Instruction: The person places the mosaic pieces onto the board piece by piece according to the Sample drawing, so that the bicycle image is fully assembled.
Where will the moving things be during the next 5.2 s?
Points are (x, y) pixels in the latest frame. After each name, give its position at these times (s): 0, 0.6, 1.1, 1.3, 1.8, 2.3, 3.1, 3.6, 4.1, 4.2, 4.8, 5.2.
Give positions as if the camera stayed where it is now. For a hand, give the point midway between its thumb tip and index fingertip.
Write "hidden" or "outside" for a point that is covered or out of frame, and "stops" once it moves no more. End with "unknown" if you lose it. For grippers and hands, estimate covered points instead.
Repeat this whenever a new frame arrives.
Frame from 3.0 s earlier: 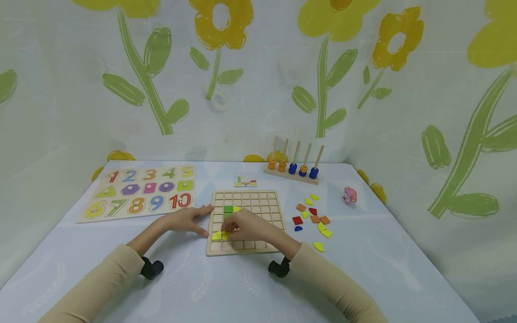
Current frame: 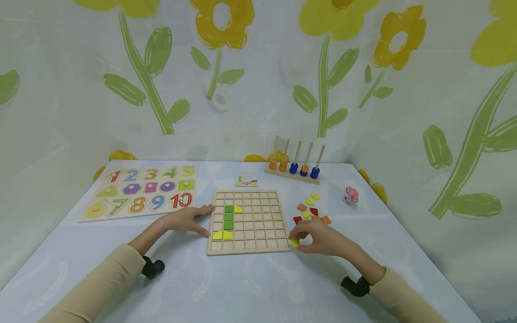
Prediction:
yellow quarter-circle piece: (295, 242) (263, 239) (238, 237) (229, 240) (217, 243) stops
right hand: (293, 246) (260, 243) (234, 240) (225, 244) (213, 246) (212, 248) (212, 246) (231, 241) (265, 233) (271, 231) (297, 219) (301, 216)

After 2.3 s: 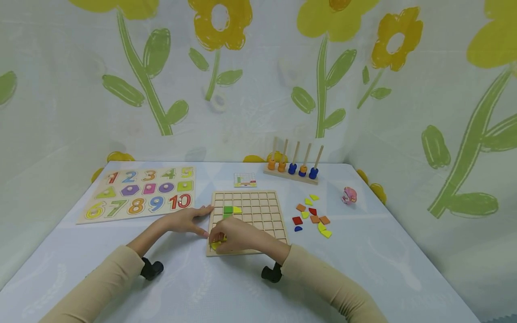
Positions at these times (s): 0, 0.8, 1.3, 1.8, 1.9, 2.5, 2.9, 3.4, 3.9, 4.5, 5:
yellow quarter-circle piece: (305, 214) (305, 214) (305, 214) (305, 214) (305, 214) (305, 214) (305, 214) (303, 216) (302, 216) (284, 223) (262, 228)
right hand: (211, 249) (212, 247) (230, 242) (264, 234) (270, 232) (297, 219) (300, 216) (302, 217) (300, 218) (281, 226) (258, 231)

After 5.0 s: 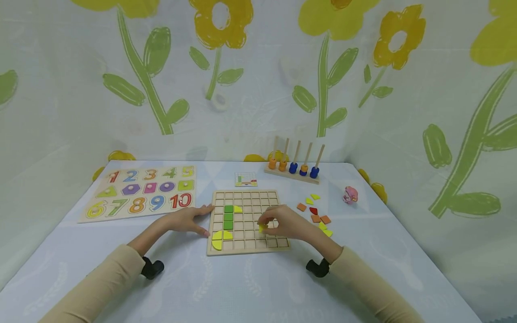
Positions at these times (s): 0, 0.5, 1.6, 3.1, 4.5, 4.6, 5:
yellow quarter-circle piece: (263, 228) (239, 237) (226, 245) stops
right hand: (259, 230) (234, 239) (222, 248) (274, 220) (298, 211) stops

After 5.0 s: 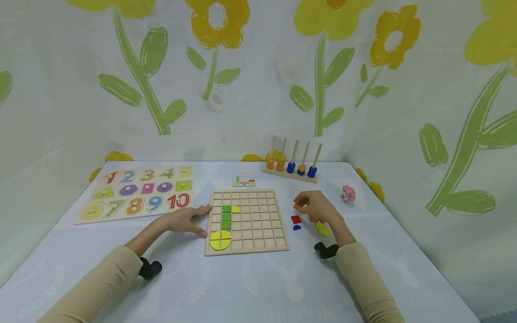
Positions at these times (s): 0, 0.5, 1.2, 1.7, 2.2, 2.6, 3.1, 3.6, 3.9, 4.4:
orange square piece: (297, 206) (282, 208) (247, 224) (237, 232) stops
right hand: (294, 207) (279, 211) (244, 229) (232, 236) (232, 237) (232, 236) (243, 231) (276, 227) (293, 225) (306, 221)

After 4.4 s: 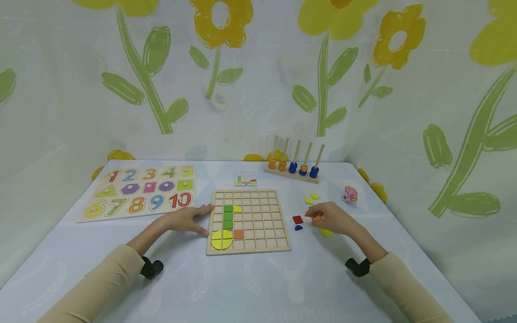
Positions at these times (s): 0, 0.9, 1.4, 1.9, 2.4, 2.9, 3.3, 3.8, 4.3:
orange square piece: (317, 219) (315, 218) (314, 216) (298, 218) (277, 219) (260, 222) (251, 231) (248, 233) (248, 234)
right hand: (308, 222) (313, 221) (310, 219) (294, 221) (273, 221) (255, 225) (246, 233) stops

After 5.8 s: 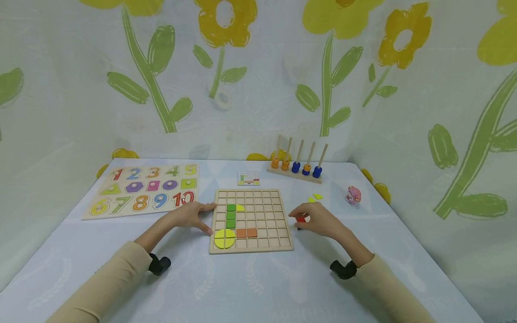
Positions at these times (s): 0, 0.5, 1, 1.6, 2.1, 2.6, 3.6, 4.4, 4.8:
orange square piece: (328, 219) (328, 219) (328, 219) (328, 219) (320, 221) (300, 221) (263, 231) stops
right hand: (291, 222) (314, 217) (323, 220) (325, 220) (317, 223) (294, 225) (257, 233) (257, 234) (261, 230)

